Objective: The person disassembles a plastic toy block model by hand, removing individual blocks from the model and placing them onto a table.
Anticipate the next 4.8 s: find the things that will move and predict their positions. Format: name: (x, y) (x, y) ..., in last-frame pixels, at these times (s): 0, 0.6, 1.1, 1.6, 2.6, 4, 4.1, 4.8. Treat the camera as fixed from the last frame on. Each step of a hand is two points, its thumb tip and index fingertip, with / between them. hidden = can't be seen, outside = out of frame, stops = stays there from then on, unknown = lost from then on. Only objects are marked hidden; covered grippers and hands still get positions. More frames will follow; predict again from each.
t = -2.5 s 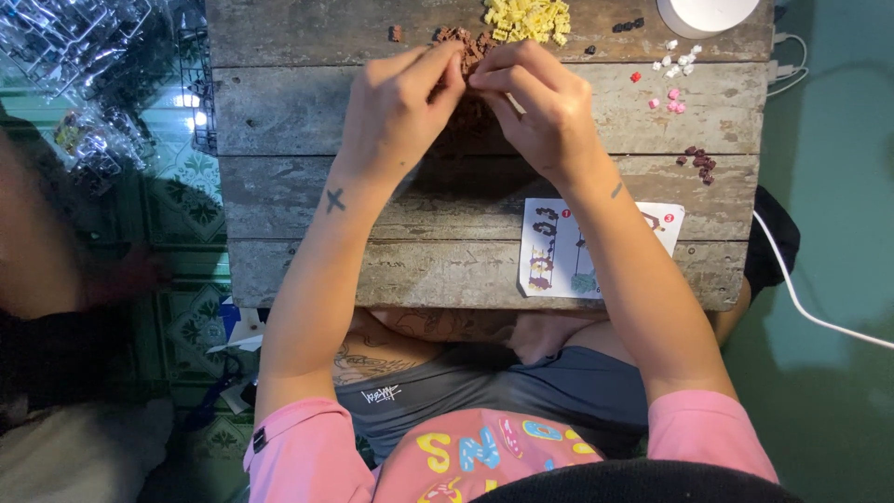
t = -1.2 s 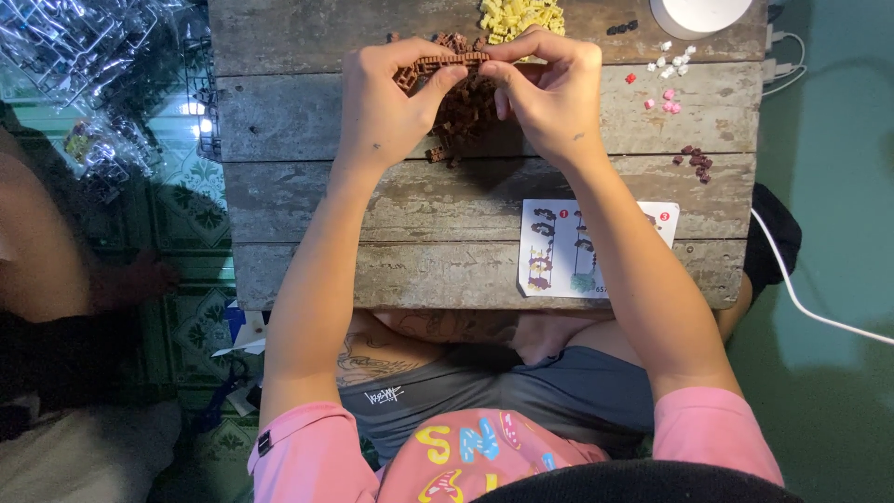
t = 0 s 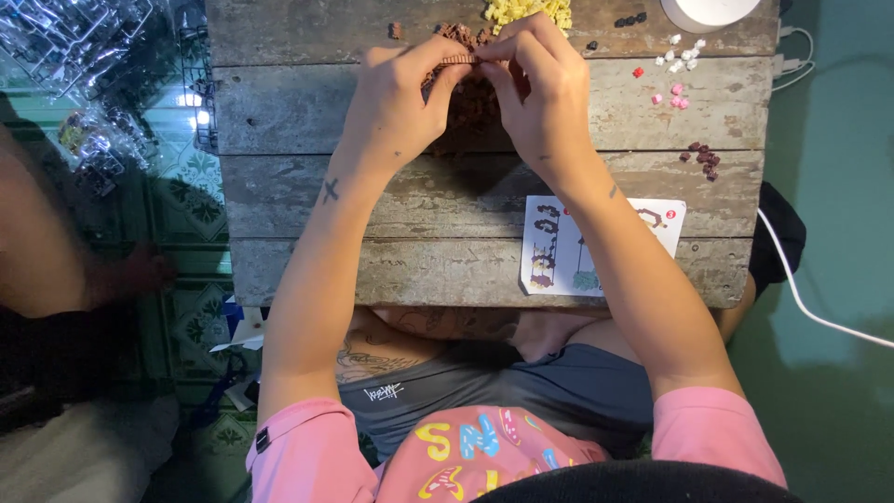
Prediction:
brown toy block model: (447, 63) (457, 56) (452, 56) (435, 51) (438, 45) (451, 47) stops
left hand: (463, 68)/(466, 58) (473, 63)/(479, 35) (464, 64)/(470, 43) (444, 31)/(451, 25) (469, 48)/(460, 28) (469, 50)/(467, 28) (468, 53)/(465, 28) (471, 52)/(473, 28)
right hand: (487, 64)/(487, 59) (495, 55)/(486, 44) (491, 62)/(489, 59) (476, 76)/(476, 73) (484, 62)/(479, 51) (491, 59)/(498, 55) (492, 62)/(497, 57) (483, 62)/(487, 47)

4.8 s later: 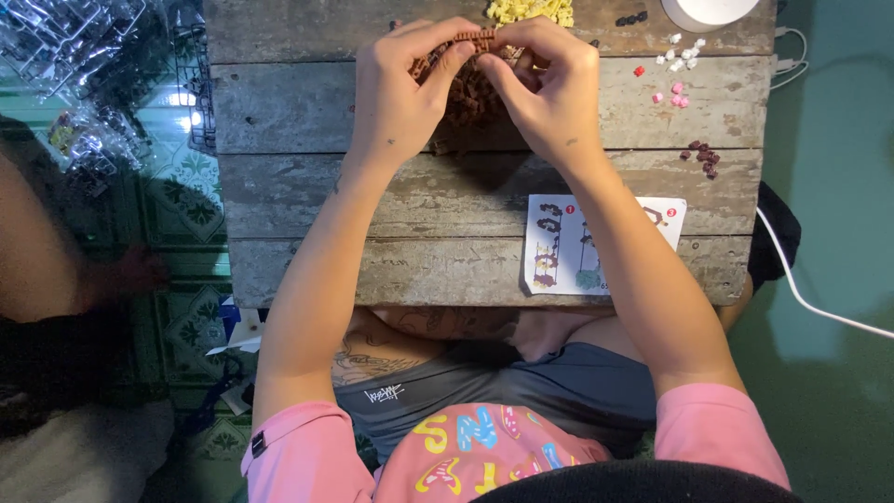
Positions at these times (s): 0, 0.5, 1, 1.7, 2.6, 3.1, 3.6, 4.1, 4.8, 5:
brown toy block model: (454, 45) (423, 43) (438, 51) (445, 49) (437, 52) (422, 38) (439, 56) (422, 54) (444, 62) (447, 70)
left hand: (473, 51)/(475, 27) (451, 32)/(456, 7) (457, 48)/(463, 24) (461, 51)/(467, 34) (462, 50)/(464, 33) (463, 42)/(452, 16) (464, 60)/(465, 40) (455, 56)/(459, 35) (468, 62)/(470, 42) (466, 70)/(469, 56)
right hand: (485, 62)/(489, 47) (473, 87)/(479, 57) (479, 61)/(478, 57) (481, 54)/(484, 42) (472, 57)/(481, 55) (477, 74)/(474, 38) (477, 63)/(474, 50) (441, 106)/(443, 98) (479, 60)/(477, 46) (483, 72)/(479, 63)

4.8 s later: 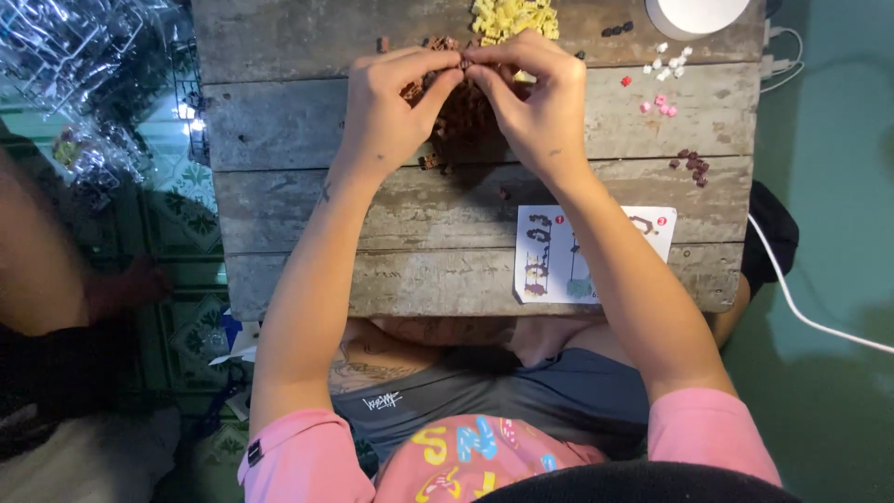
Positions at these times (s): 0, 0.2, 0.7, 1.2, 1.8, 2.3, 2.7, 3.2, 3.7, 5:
brown toy block model: (436, 75) (439, 83) (424, 78) (446, 84) (446, 80) (446, 81) (422, 58) (435, 65) (456, 76) (452, 71)
left hand: (459, 75)/(461, 56) (458, 83)/(460, 69) (440, 73)/(452, 57) (450, 122)/(468, 22) (456, 95)/(460, 74) (451, 97)/(455, 80) (432, 67)/(436, 47) (443, 78)/(440, 35) (469, 94)/(469, 60) (450, 74)/(460, 31)
right hand: (470, 72)/(467, 59) (475, 84)/(471, 75) (468, 102)/(455, 84) (448, 113)/(445, 80) (474, 88)/(477, 79) (475, 96)/(481, 90) (448, 130)/(447, 120) (502, 74)/(496, 62) (484, 94)/(483, 81) (479, 89)/(476, 72)

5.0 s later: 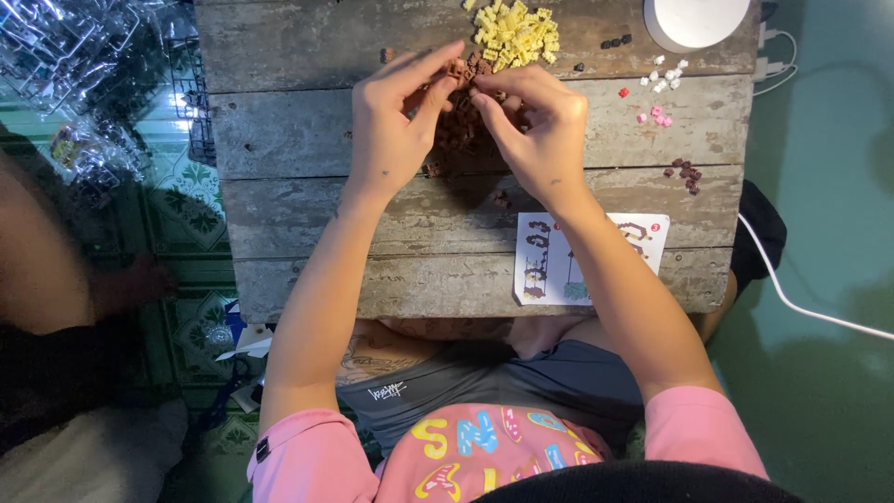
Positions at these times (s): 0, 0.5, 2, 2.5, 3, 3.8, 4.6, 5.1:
brown toy block model: (453, 81) (471, 87) (468, 91) (481, 111) (449, 87) (474, 88) stops
left hand: (451, 84)/(461, 42) (465, 99)/(479, 68) (464, 96)/(472, 81) (472, 117)/(487, 104) (441, 93)/(468, 66) (463, 97)/(472, 74) (467, 100)/(480, 78) (470, 96)/(480, 78)
right hand: (480, 99)/(477, 83) (482, 98)/(478, 91) (482, 96)/(478, 91) (493, 81)/(487, 72) (478, 100)/(489, 89) (480, 99)/(483, 96) stops

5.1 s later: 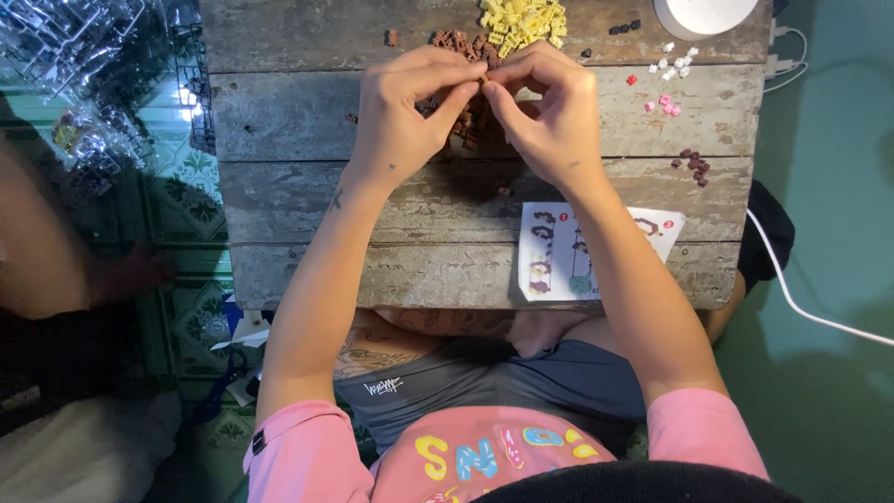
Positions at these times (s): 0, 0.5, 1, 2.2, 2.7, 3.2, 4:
brown toy block model: (482, 78) (478, 66) (480, 60) (474, 58) (469, 55) hidden hidden
left hand: (473, 86)/(484, 67) (469, 80)/(470, 60) (472, 74)/(475, 54) (467, 71)/(471, 62) (465, 66)/(470, 49) (441, 61)/(448, 47) (496, 115)/(496, 107)
right hand: (489, 87)/(490, 89) (484, 81)/(486, 66) (488, 73)/(492, 65) (481, 68)/(480, 51) (485, 64)/(475, 56) (489, 58)/(474, 46) (533, 67)/(524, 56)

